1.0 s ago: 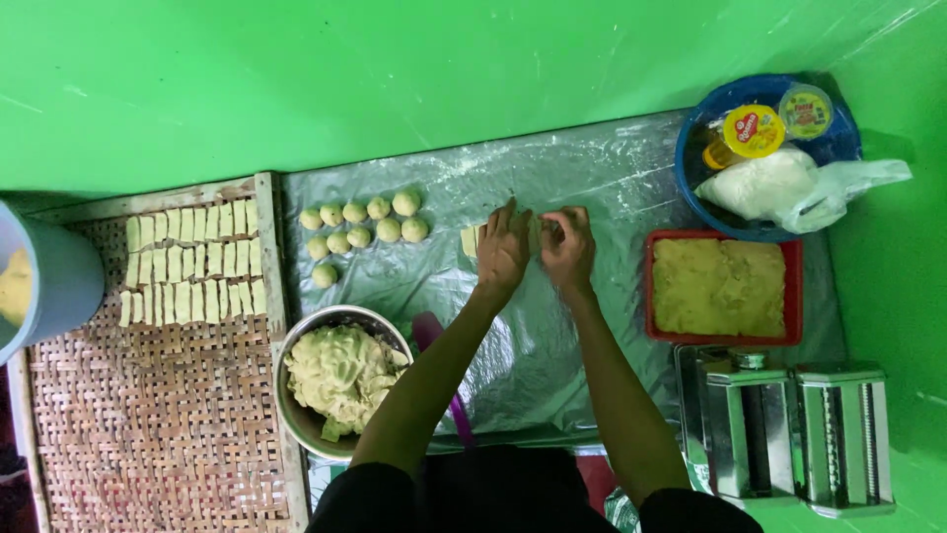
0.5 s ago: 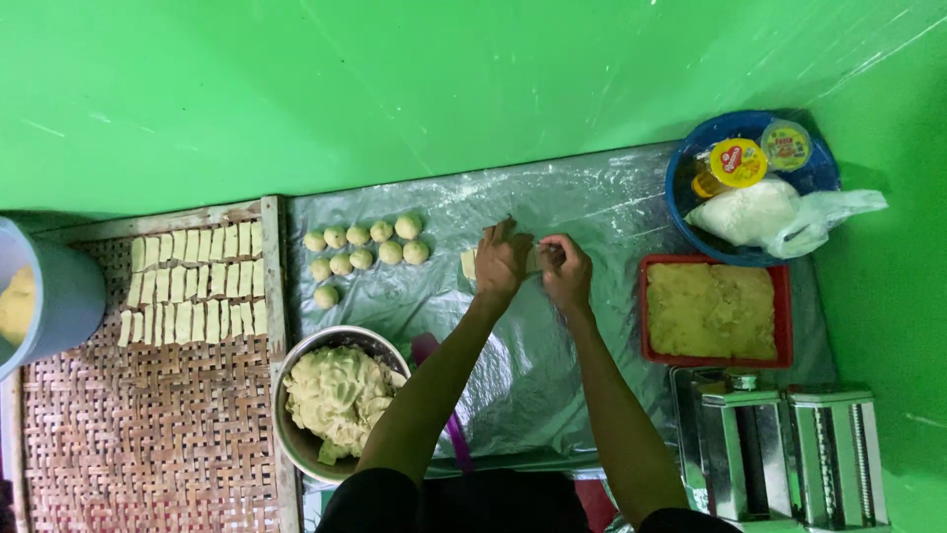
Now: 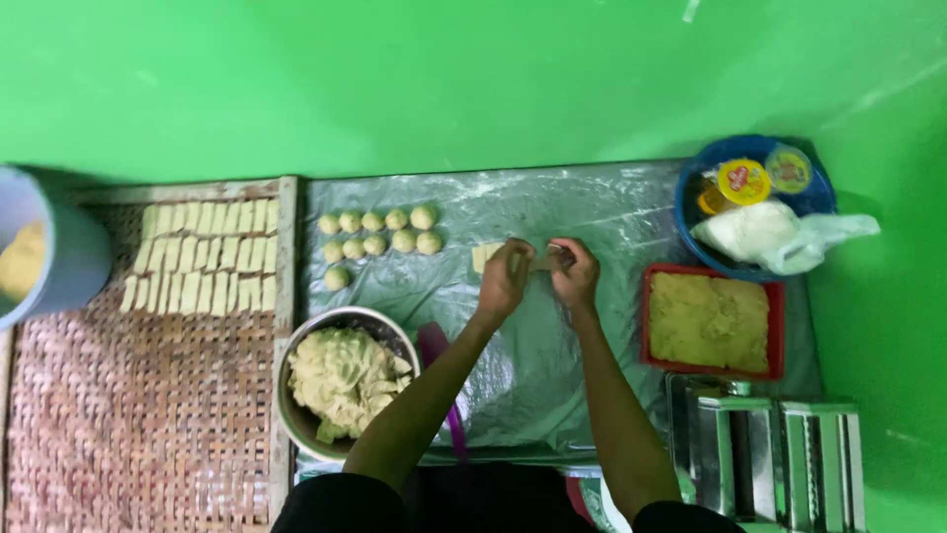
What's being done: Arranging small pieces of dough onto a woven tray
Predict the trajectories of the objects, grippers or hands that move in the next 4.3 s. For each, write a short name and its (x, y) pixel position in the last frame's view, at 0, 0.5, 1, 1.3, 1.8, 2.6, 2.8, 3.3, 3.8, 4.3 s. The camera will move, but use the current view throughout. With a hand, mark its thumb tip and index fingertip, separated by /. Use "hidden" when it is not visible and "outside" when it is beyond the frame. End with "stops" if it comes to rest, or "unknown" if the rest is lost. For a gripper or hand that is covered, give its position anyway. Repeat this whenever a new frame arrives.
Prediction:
small pale dough strip: (542, 264) (550, 257) (398, 327) (281, 352) (251, 335) (286, 326) (286, 330) (269, 340) stops
small pale dough strip: hidden (460, 321) (331, 428) (270, 413) (250, 377) (249, 373) (249, 372) (248, 370) (260, 335) (261, 331)
left hand: (533, 253)/(535, 252) (455, 302)/(449, 284) (331, 409)/(328, 389) (261, 392)/(270, 380) (248, 353)/(251, 353) (293, 346)/(298, 344) (288, 349)/(294, 348) (241, 365)/(242, 352) (257, 348)/(245, 341) (258, 346)/(246, 338)
right hand: (550, 251)/(550, 243) (559, 256)/(556, 246) (397, 321)/(395, 307) (269, 346)/(270, 333) (244, 327)/(245, 318) (284, 319)/(279, 316) (292, 319)/(287, 316) (269, 336)/(267, 332) (268, 326)/(264, 320) (271, 318)/(266, 313)

